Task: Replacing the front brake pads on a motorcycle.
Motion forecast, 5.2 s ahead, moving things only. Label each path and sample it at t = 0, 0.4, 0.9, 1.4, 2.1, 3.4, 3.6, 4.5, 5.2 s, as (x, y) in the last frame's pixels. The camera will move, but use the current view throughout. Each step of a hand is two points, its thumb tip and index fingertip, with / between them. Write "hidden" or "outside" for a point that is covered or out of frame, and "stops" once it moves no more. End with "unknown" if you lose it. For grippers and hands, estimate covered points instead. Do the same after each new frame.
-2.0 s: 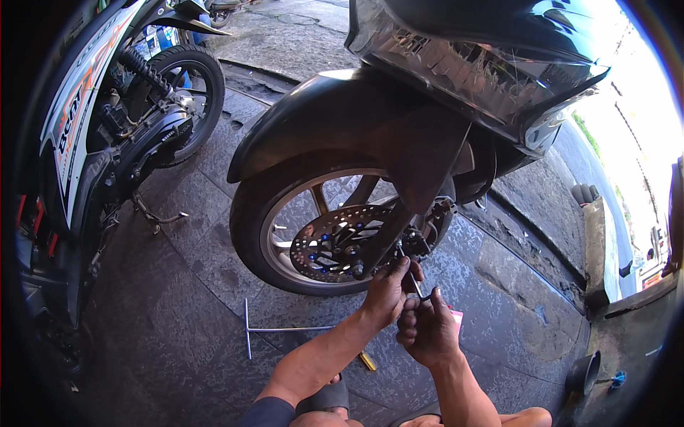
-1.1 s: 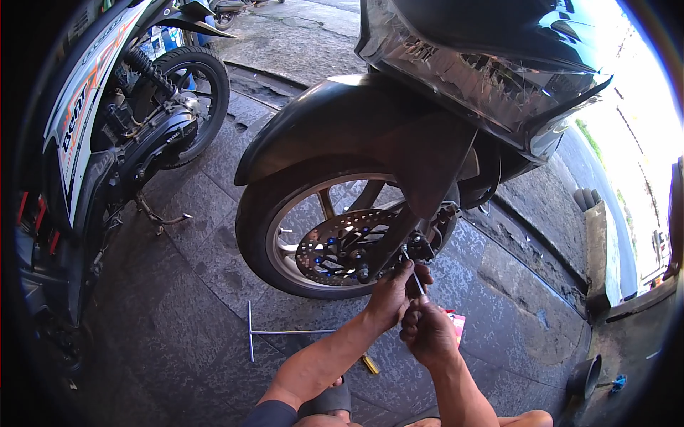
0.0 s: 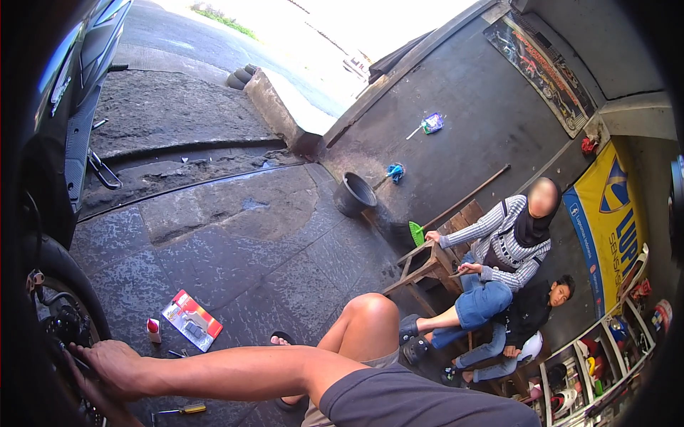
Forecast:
L-shaped metal hex key: (75, 358) (123, 379) (181, 392) (185, 388) (191, 382) stops
black brake caliper with metal bracket: (64, 322) (64, 322) (64, 322) (69, 322) (69, 315) (69, 312) (70, 309) (136, 385) (116, 351)
left hand: (76, 363)/(73, 344) (70, 356)/(71, 342) (90, 379)/(79, 372) (68, 354)/(62, 346) unknown
right hand: (99, 377)/(88, 352) (94, 375)/(95, 370) (166, 390)/(165, 375) (73, 339)/(77, 320) (72, 341)/(80, 319) (69, 326)/(77, 303) (71, 327)/(78, 304) (136, 337)/(132, 361) (137, 308)/(139, 326)

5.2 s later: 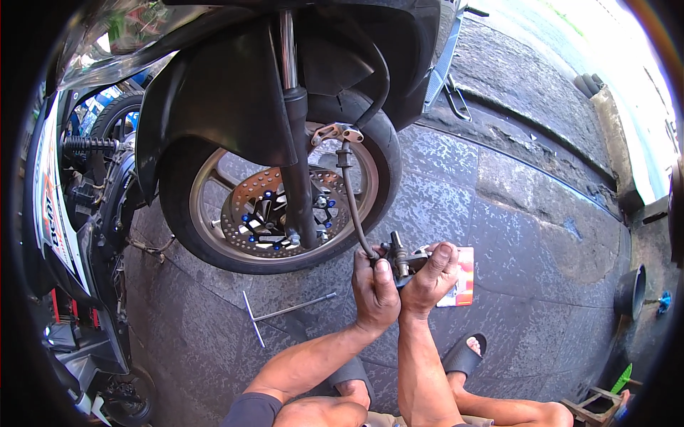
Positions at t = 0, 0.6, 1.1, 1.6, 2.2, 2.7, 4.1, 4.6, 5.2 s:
black brake caliper with metal bracket: (402, 263) (407, 273) (408, 279) (391, 280) (350, 278) (379, 285) (393, 273) (396, 268) (371, 258)
small oil bottle with red nozzle: (424, 253) (424, 253) (424, 253) (424, 253) (424, 253) (443, 249) (436, 356) (433, 357) (461, 271)
left hand: (383, 259)/(386, 252) (395, 245)/(392, 236) (410, 257)/(407, 242) (369, 239)/(391, 234) (328, 244)/(360, 242) (352, 267)/(379, 249) (353, 257)/(389, 247) (351, 249)/(392, 240) (339, 239)/(383, 237)
right hand: (447, 241)/(428, 251) (424, 271)/(417, 256) (409, 289)/(415, 261) (406, 279)/(411, 262) (404, 304)/(403, 287) (430, 265)/(433, 243) (437, 358)/(453, 328) (432, 359)/(451, 331) (454, 291)/(462, 276)

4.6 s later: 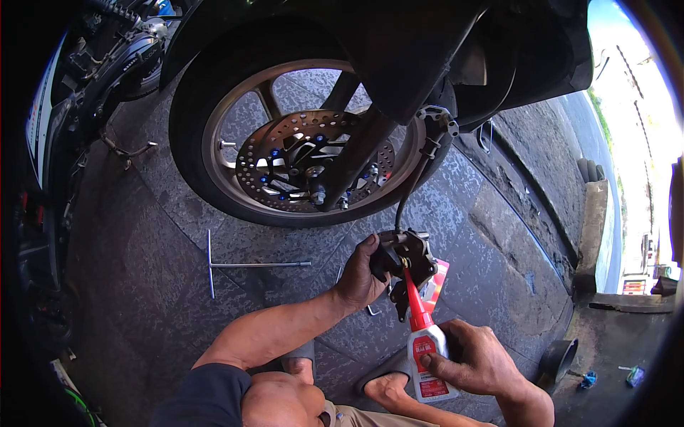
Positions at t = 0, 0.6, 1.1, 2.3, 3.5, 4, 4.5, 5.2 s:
black brake caliper with metal bracket: (403, 263) (406, 248) (406, 265) (416, 213) hidden hidden hidden hidden
small oil bottle with red nozzle: (430, 358) (453, 284) (423, 234) (434, 232) stops
left hand: (368, 229)/(404, 235) (357, 214)/(397, 228) (345, 216)/(378, 226) (375, 216)/(374, 191) (319, 396)/(269, 389) (587, 234)/(586, 238) (573, 303)/(571, 306) (572, 307)/(571, 311)
right hand: (429, 359)/(439, 337) (436, 300)/(443, 288) (408, 233)/(427, 229) (386, 232)/(393, 222) (519, 417)/(517, 418) (575, 343)/(572, 345) (565, 302)/(563, 301) (584, 296)/(584, 298)

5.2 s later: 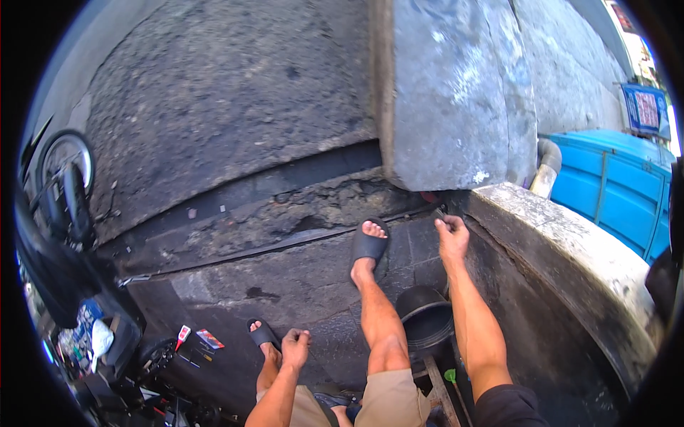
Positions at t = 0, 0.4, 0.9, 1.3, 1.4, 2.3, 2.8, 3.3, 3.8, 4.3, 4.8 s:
small red scrap of sheet: (441, 215) (349, 333) (254, 420) (230, 384) (228, 373) (231, 345) (231, 345) hidden hidden hidden hidden
left hand: (307, 330)/(309, 335) (228, 381)/(230, 376) outside (192, 393)/(194, 395) (190, 385)/(192, 386) (201, 373)/(203, 374) (261, 422)/(265, 422) outside outside outside outside
right hand: (440, 222)/(446, 220) (419, 395)/(432, 388) (262, 413)/(267, 412) (236, 382)/(238, 380) (236, 373)/(237, 371) (230, 358)/(230, 355) (234, 400)/(237, 396) (199, 414)/(201, 415) (213, 423)/(214, 420) (202, 423)/(204, 421) (167, 398)/(168, 397)

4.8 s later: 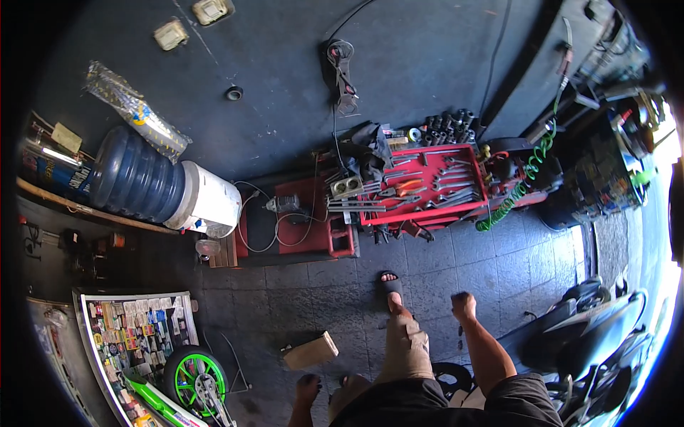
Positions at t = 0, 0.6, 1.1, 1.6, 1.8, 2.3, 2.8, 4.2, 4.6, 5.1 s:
dark grey rag: (367, 151) (366, 143) (335, 259) (325, 267) (333, 261) (361, 214) (365, 182) (360, 173) (390, 186) hidden
silver ring wrench: hidden hidden hidden hidden hidden hidden hidden (484, 154) (364, 417) hidden
left hand: (314, 376)/(317, 378) (312, 372)/(315, 374) (331, 257)/(341, 249) (333, 281)/(328, 278) (336, 278)/(328, 275) (368, 226)/(363, 234) (374, 190)/(359, 203) (369, 180)/(353, 184) (372, 316)/(368, 306) (374, 375)/(377, 364)
right hand: (453, 299)/(455, 301) (374, 154)/(379, 155) (359, 265)/(362, 266) (418, 216)/(417, 212) (415, 219)/(415, 215) (415, 220)/(416, 216) (414, 214)/(415, 209) (453, 205)/(458, 204) (355, 402)/(350, 404) outside

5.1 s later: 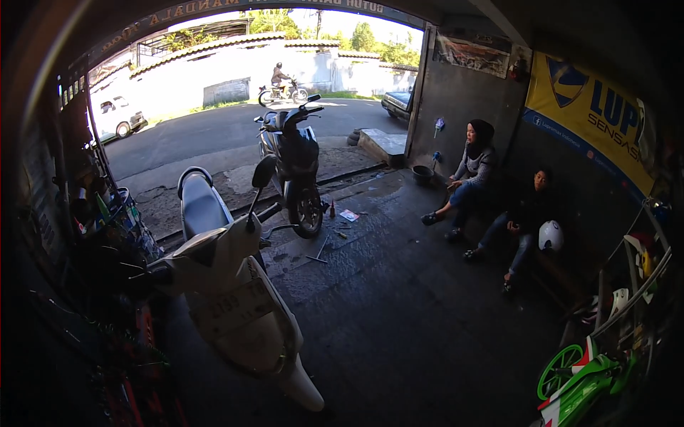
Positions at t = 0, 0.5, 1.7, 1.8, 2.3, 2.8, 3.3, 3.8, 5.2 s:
small red scrap of sheet: hidden (364, 219) (364, 219) (364, 219) (364, 219) (364, 219) (364, 219) hidden (332, 207)
silver ring wrench: hidden hidden (382, 199) (369, 203) (359, 213) (344, 193) stops
left hand: outside (351, 393)/(340, 402) (322, 246)/(324, 249) (322, 225)/(323, 228) (337, 235)/(337, 239) (326, 230)/(328, 232) (316, 212)/(323, 208) stops
right hand: outside (448, 397)/(447, 400) (389, 222)/(392, 224) (378, 226)/(381, 227) (369, 231)/(370, 228) (327, 217)/(328, 215) (334, 209)/(336, 214) (341, 214)/(343, 219) (335, 207)/(337, 208)

